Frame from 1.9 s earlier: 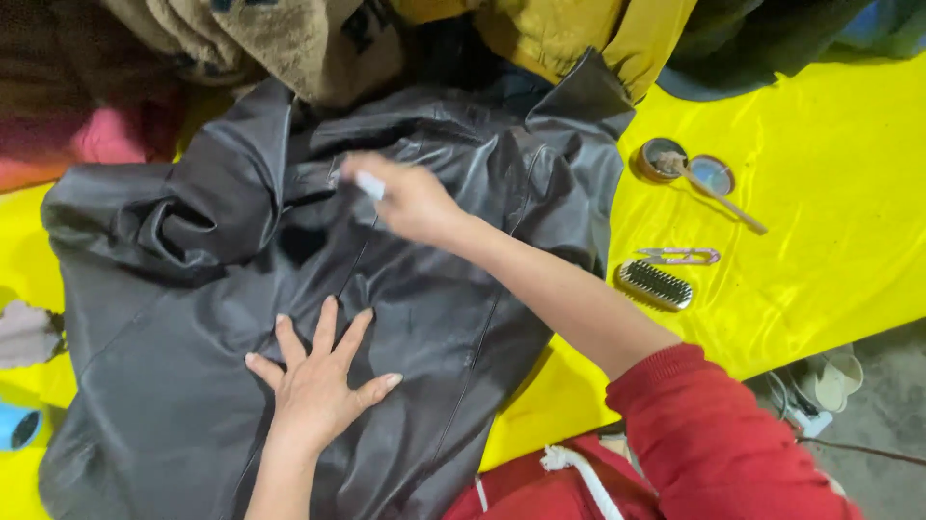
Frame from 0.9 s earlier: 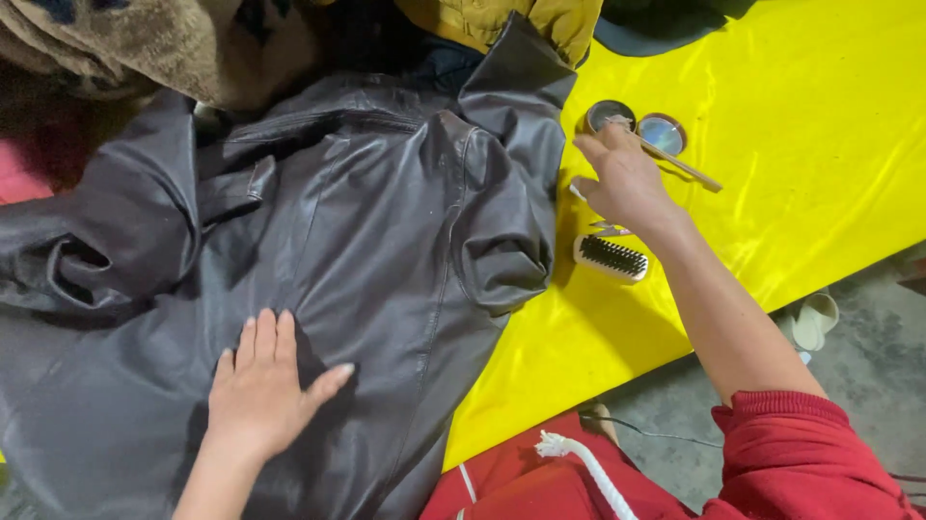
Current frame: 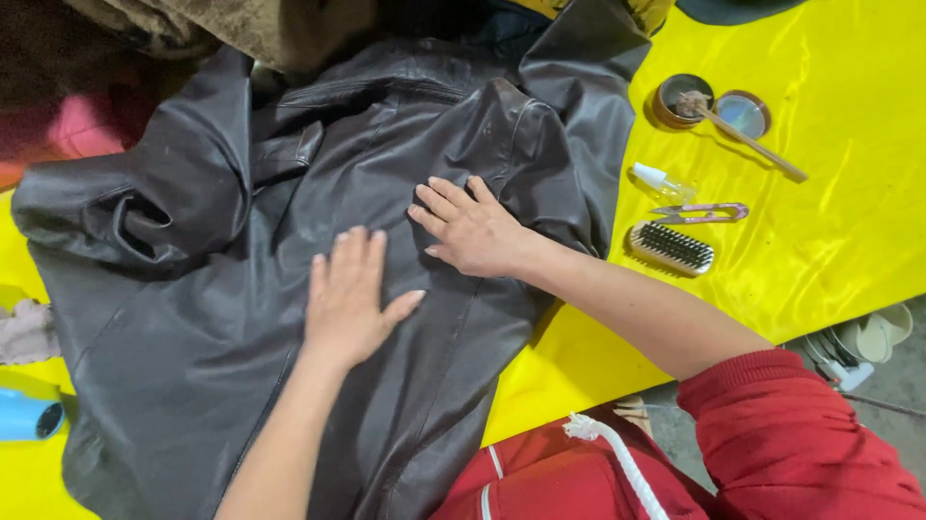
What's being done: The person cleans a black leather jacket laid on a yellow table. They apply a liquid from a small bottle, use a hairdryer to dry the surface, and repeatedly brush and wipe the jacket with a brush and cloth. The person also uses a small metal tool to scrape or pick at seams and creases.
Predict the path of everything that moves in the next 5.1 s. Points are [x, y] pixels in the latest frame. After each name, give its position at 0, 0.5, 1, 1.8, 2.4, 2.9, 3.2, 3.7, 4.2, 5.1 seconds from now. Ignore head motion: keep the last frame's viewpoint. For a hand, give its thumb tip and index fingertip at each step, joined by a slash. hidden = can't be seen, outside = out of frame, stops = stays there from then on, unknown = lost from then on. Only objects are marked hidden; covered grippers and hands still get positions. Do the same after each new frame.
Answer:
wooden brush with black bristles: [671, 247] [671, 247] [671, 247] [671, 247] [669, 242] [667, 238] [648, 213] [339, 272] [347, 205] [336, 229]
left hand: [414, 295]/[371, 240] [416, 250]/[383, 204] [337, 275]/[275, 247] [401, 232]/[368, 186] [416, 363]/[396, 298] [384, 330]/[353, 277] [355, 324]/[280, 272] [362, 343]/[286, 274] stops
right hand: [427, 250]/[413, 209] [427, 250]/[414, 209] [424, 250]/[408, 208] [432, 262]/[422, 228] [601, 233]/[605, 222] [658, 256]/[672, 228] [635, 266]/[642, 200] [325, 307]/[308, 266] [330, 240]/[318, 218] [331, 244]/[312, 207]

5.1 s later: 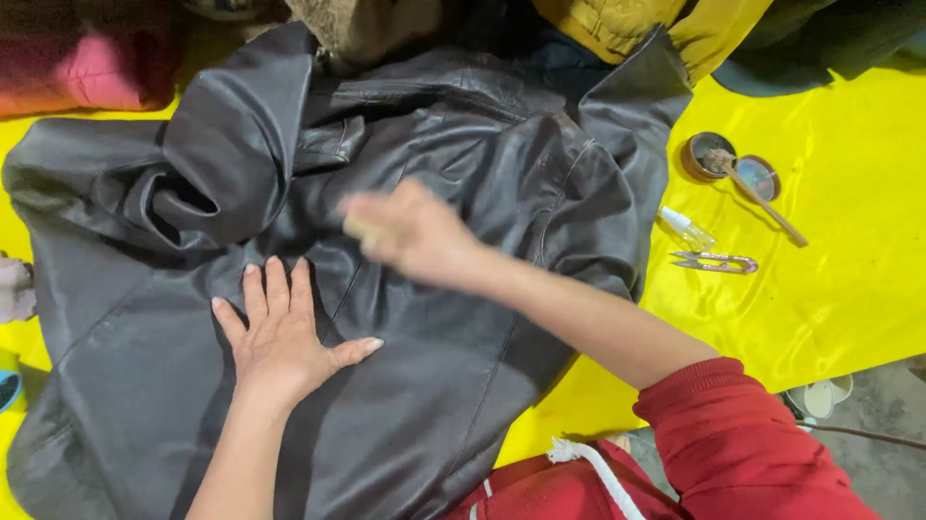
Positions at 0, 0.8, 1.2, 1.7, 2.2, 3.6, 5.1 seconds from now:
wooden brush with black bristles: [370, 228] [397, 173] [413, 162] [547, 201] [688, 295] stops
pink metal thread snips: [715, 261] [715, 261] [715, 261] [715, 261] [715, 261] [390, 254] [395, 212]
left hand: [376, 347]/[300, 265] [373, 349]/[297, 271] [375, 351]/[298, 271] [379, 344]/[332, 261] [382, 344]/[359, 271] [328, 297]/[324, 293] [395, 264]/[359, 208]
right hand: [364, 243]/[352, 202] [388, 194]/[389, 166] [401, 194]/[385, 165] [530, 218]/[515, 169] [682, 294]/[671, 268] [370, 261]/[362, 236] [392, 223]/[392, 201]

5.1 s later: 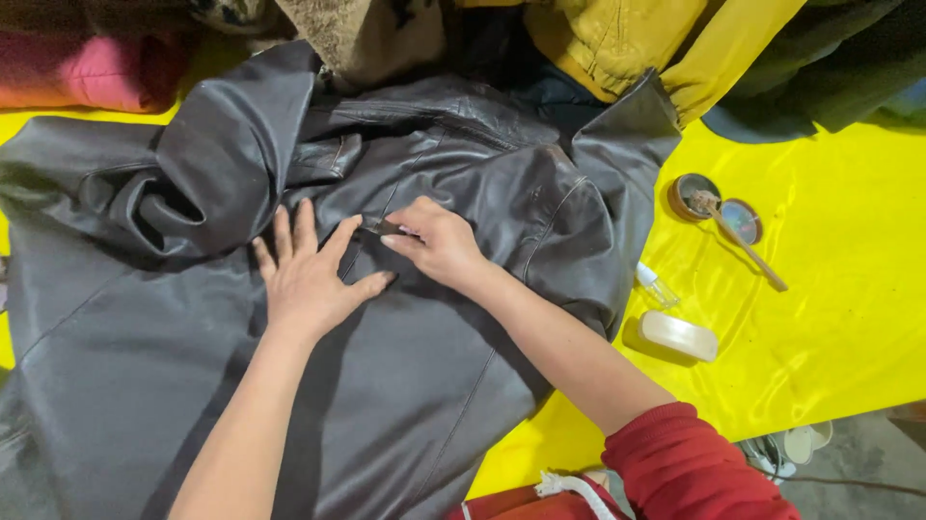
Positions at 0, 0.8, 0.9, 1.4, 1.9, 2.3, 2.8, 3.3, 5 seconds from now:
pink metal thread snips: [391, 228] [436, 226] [416, 243] [432, 172] [399, 204] [418, 245] [406, 221] [341, 295] [714, 257]
left hand: [387, 280]/[355, 222] [391, 290]/[345, 209] [393, 290]/[340, 209] [393, 290]/[337, 208] [395, 290]/[337, 207] [392, 290]/[334, 207] [306, 259]/[287, 235] [326, 376]/[270, 295] [396, 414]/[395, 341]
right hand: [387, 239]/[389, 217] [408, 185]/[401, 191] [382, 201]/[374, 208] [404, 176]/[407, 167] [400, 212]/[400, 192] [383, 206]/[378, 215] [384, 206]/[386, 204] [344, 301]/[338, 279] [699, 258]/[701, 246]

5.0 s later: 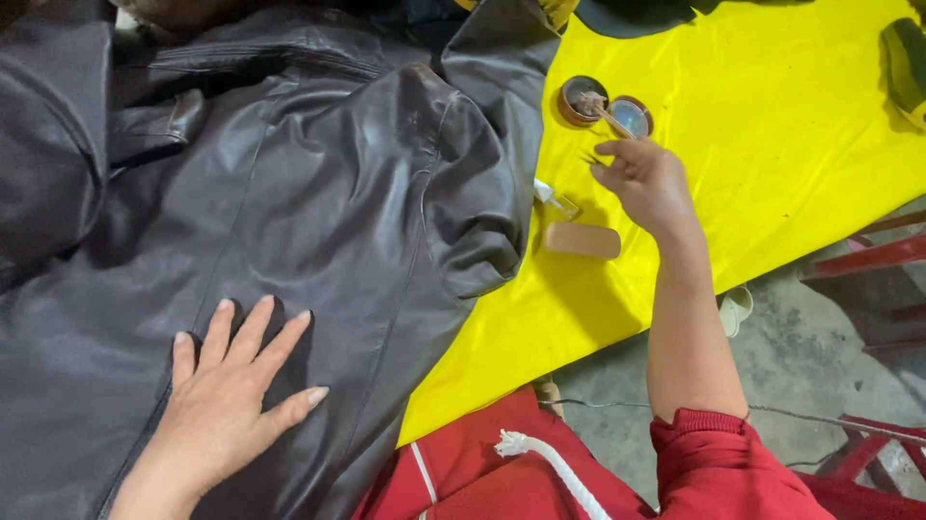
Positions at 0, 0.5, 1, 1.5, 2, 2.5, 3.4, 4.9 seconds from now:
wooden brush with black bristles: [582, 240] [582, 240] [570, 242] [612, 222] [265, 254] [221, 268] [330, 141] [319, 147]
pink metal thread snips: [603, 162] [588, 194] stops
right hand: [592, 166]/[593, 154] [568, 205]/[564, 180] [562, 266]/[558, 220] [592, 227]/[593, 195] [277, 277]/[237, 225] [254, 274]/[221, 248] [342, 140]/[326, 117] [322, 163]/[299, 109]

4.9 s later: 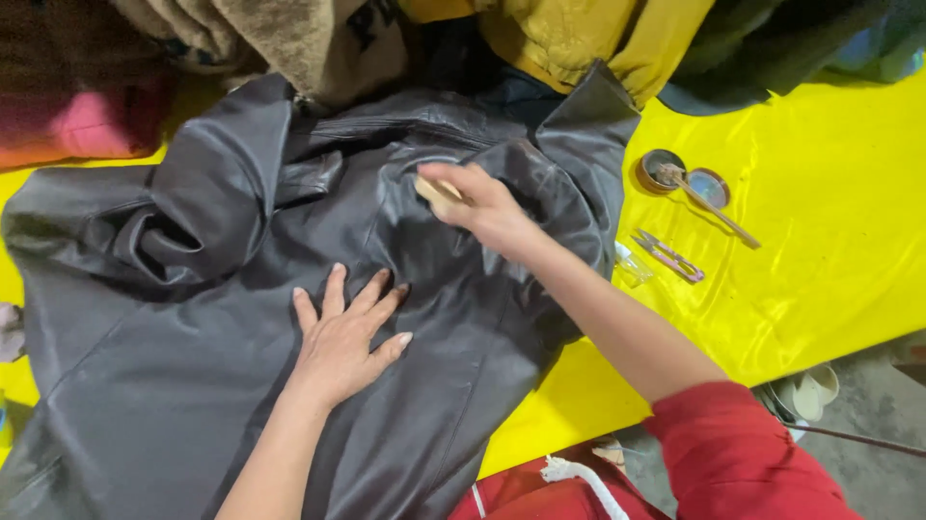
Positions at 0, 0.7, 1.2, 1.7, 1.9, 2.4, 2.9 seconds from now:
black leather jacket: [318, 296] [348, 312] [341, 279] stops
wooden brush with black bristles: [440, 194] [623, 309] [636, 303] [629, 312] stops
blue hair dryer: hidden outside outside outside outside [236, 252] [163, 289]
left hand: [403, 339]/[400, 293] [251, 349]/[255, 314] unknown
right hand: [434, 206]/[423, 162] [623, 331]/[597, 308] [629, 329]/[610, 303] [625, 331]/[607, 311] stops

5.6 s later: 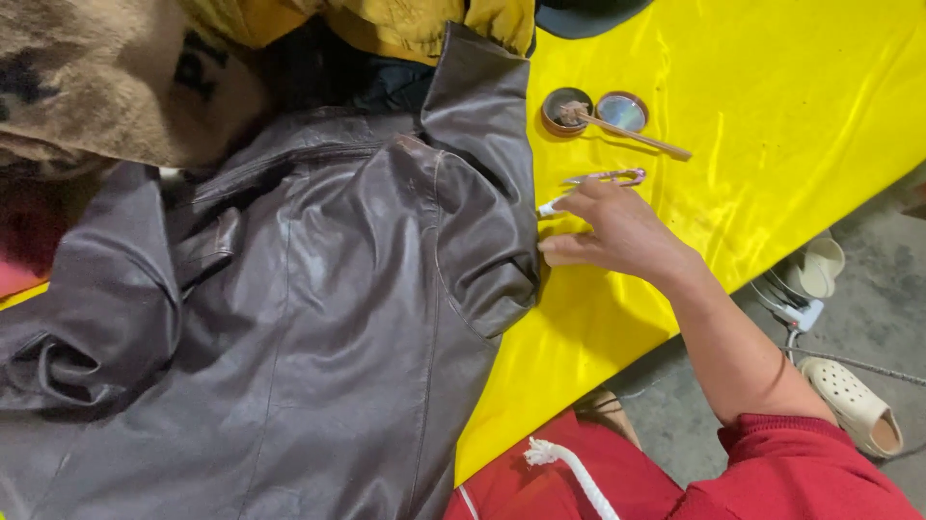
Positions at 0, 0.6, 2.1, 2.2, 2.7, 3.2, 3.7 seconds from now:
black leather jacket: [275, 318] [279, 342] [271, 378] [270, 365] [272, 368] [265, 371] [266, 373]
wooden brush with black bristles: [567, 250] [591, 261] stops
left hand: [127, 515]/[95, 474] [268, 373]/[255, 367] [373, 356]/[339, 302] [369, 356]/[338, 314] [370, 355]/[339, 310] [370, 358]/[338, 306] [293, 340]/[233, 292]
right hand: [542, 253]/[553, 210] [377, 173]/[367, 165] [269, 241]/[256, 215] [301, 311]/[285, 278] [328, 331]/[297, 305] [271, 308]/[235, 279] [327, 336]/[293, 303]

